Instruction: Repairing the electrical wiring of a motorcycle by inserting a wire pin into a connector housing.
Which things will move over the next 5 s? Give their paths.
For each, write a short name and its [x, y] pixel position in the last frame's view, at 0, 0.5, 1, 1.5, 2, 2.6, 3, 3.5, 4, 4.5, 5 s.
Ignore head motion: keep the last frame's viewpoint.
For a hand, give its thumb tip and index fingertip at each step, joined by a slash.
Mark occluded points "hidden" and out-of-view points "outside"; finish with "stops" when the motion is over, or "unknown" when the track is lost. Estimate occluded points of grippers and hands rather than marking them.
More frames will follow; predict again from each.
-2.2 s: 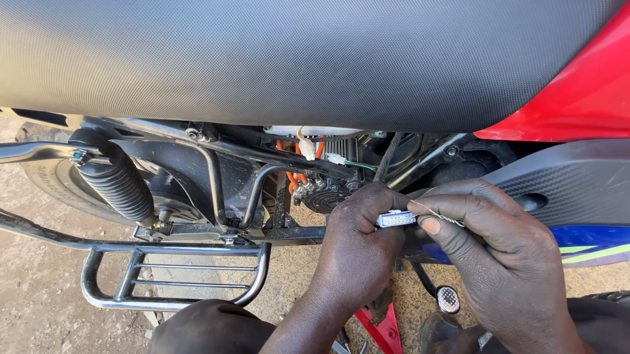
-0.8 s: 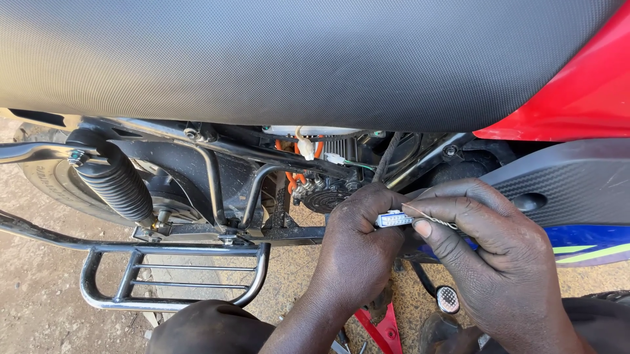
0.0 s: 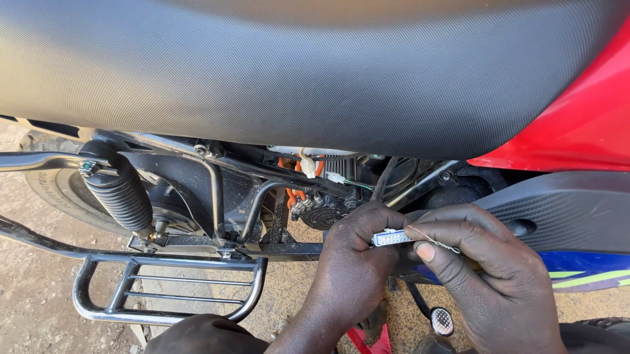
white and blue connector housing: [392, 238] [390, 237] [388, 237] [385, 236] [385, 238] [386, 236] [388, 236] [389, 237] [385, 238] [376, 225] [377, 225]
thin bent wire pin: [435, 242] [431, 241] [428, 244] [423, 246] [425, 245] [437, 235] [435, 236] [432, 236] [427, 241] [443, 230] [436, 226]
left hand: [394, 247]/[418, 235] [396, 243]/[417, 238] [393, 247]/[417, 235] [387, 252]/[414, 236] [389, 257]/[416, 236] [397, 241]/[415, 234] [397, 242]/[416, 234] [390, 246]/[416, 234] [392, 247]/[414, 237] [399, 240]/[404, 225] [409, 230]/[404, 214]
right hand: [421, 248]/[405, 230] [416, 248]/[404, 229] [414, 249]/[400, 232] [412, 252]/[397, 238] [413, 251]/[397, 241] [423, 242]/[406, 229] [423, 243]/[406, 230] [421, 242]/[406, 229] [416, 247]/[401, 236] [432, 239]/[418, 232] [424, 232]/[416, 218]

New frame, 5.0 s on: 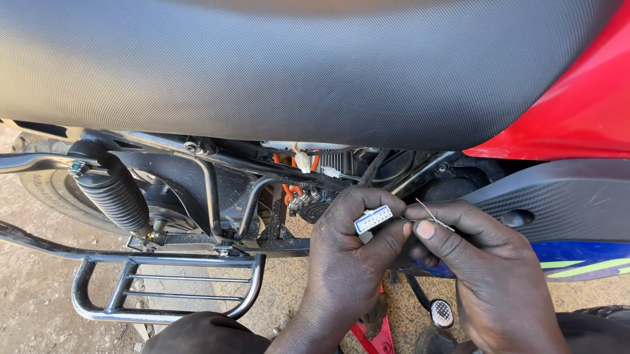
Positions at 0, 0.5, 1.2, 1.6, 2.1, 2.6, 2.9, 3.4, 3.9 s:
white and blue connector housing: [373, 219] [367, 221] [384, 225] [385, 222] [377, 219] [380, 201] [388, 200] [371, 210] [373, 218]
thin bent wire pin: [433, 218] [437, 219] [439, 212] [439, 213] [439, 213] [441, 205] [428, 215] [428, 211] [428, 209]
left hand: [406, 224]/[400, 208] [411, 234]/[398, 221] [416, 226]/[408, 215] [420, 234]/[417, 221] [411, 229]/[407, 218] [385, 211]/[390, 195] [391, 211]/[393, 188] [394, 218]/[387, 202] [401, 219]/[389, 215]
right hand: [421, 225]/[412, 211] [431, 227]/[415, 225] [427, 219]/[420, 214] [438, 224]/[425, 220] [428, 221]/[415, 224] [444, 210]/[417, 217] [434, 221]/[412, 230] [431, 221]/[404, 213] [429, 219]/[407, 207]

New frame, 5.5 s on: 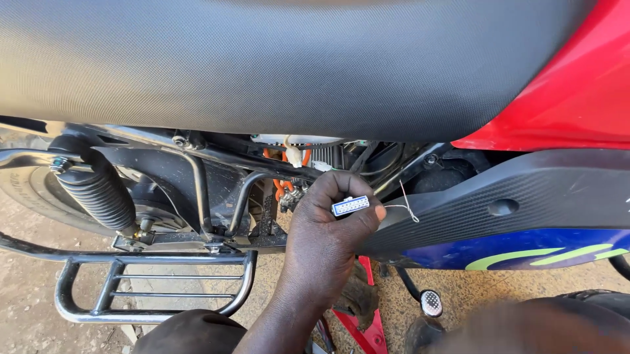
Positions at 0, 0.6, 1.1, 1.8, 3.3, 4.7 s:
white and blue connector housing: [350, 206] [356, 215] [355, 214] [362, 212] [384, 213] [385, 216]
thin bent wire pin: [407, 206] [407, 228] [404, 231] [400, 214] [417, 219] [417, 221]
left hand: [381, 211]/[368, 206] [384, 224]/[373, 219] [383, 224]/[374, 218] [381, 223]/[374, 197] [397, 224]/[402, 205] [398, 225]/[402, 207]
right hand: [530, 278]/[502, 257] [396, 247]/[387, 212] [387, 243]/[387, 232] [412, 218]/[393, 211] [421, 227]/[418, 215] [422, 229]/[417, 218]

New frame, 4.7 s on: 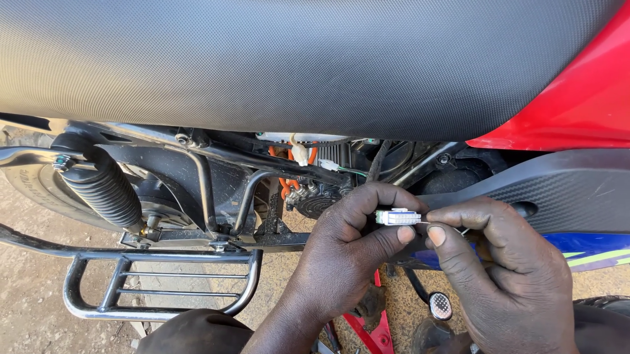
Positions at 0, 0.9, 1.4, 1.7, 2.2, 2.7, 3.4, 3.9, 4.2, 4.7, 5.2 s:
right hand: [437, 232]/[432, 220] [433, 232]/[428, 219] [427, 236]/[422, 221] [425, 235]/[418, 222] [434, 233]/[432, 219] stops

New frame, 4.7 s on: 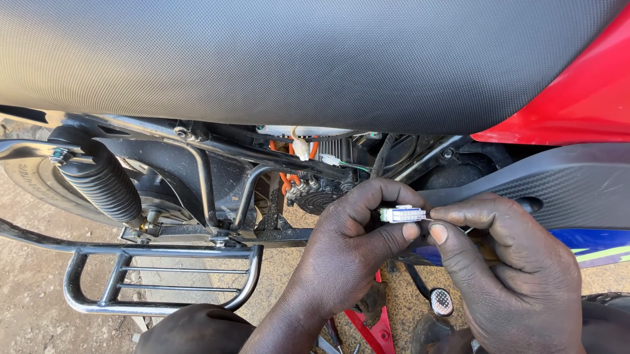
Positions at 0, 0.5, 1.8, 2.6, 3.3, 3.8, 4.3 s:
right hand: [439, 228]/[434, 217] [439, 228]/[435, 214] [436, 229]/[431, 222] [434, 230]/[428, 220] [433, 231]/[424, 223] [434, 232]/[427, 227] [434, 233]/[430, 220]

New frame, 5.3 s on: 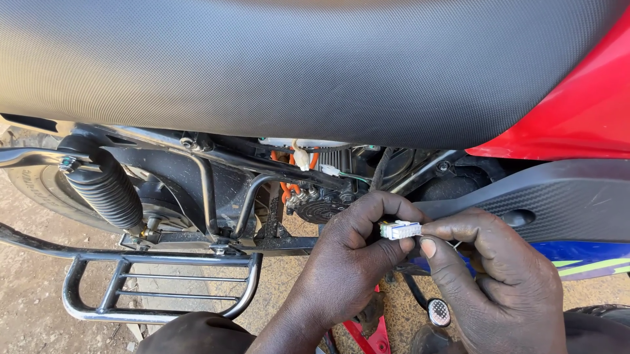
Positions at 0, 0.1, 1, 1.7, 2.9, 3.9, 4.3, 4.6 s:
thin bent wire pin: [428, 236] [427, 236] [430, 236] [427, 238] [420, 245] stops
left hand: [414, 239]/[420, 221] [415, 239]/[420, 221] [415, 239]/[421, 223] [417, 239]/[421, 224] [412, 249]/[416, 231] [422, 248]/[423, 234] stops
right hand: [429, 243]/[421, 231] [429, 243]/[421, 234] [429, 242]/[423, 232] [428, 245]/[419, 236] [425, 253]/[420, 239] [417, 254]/[412, 244] [425, 252]/[422, 245] [421, 254]/[418, 243]

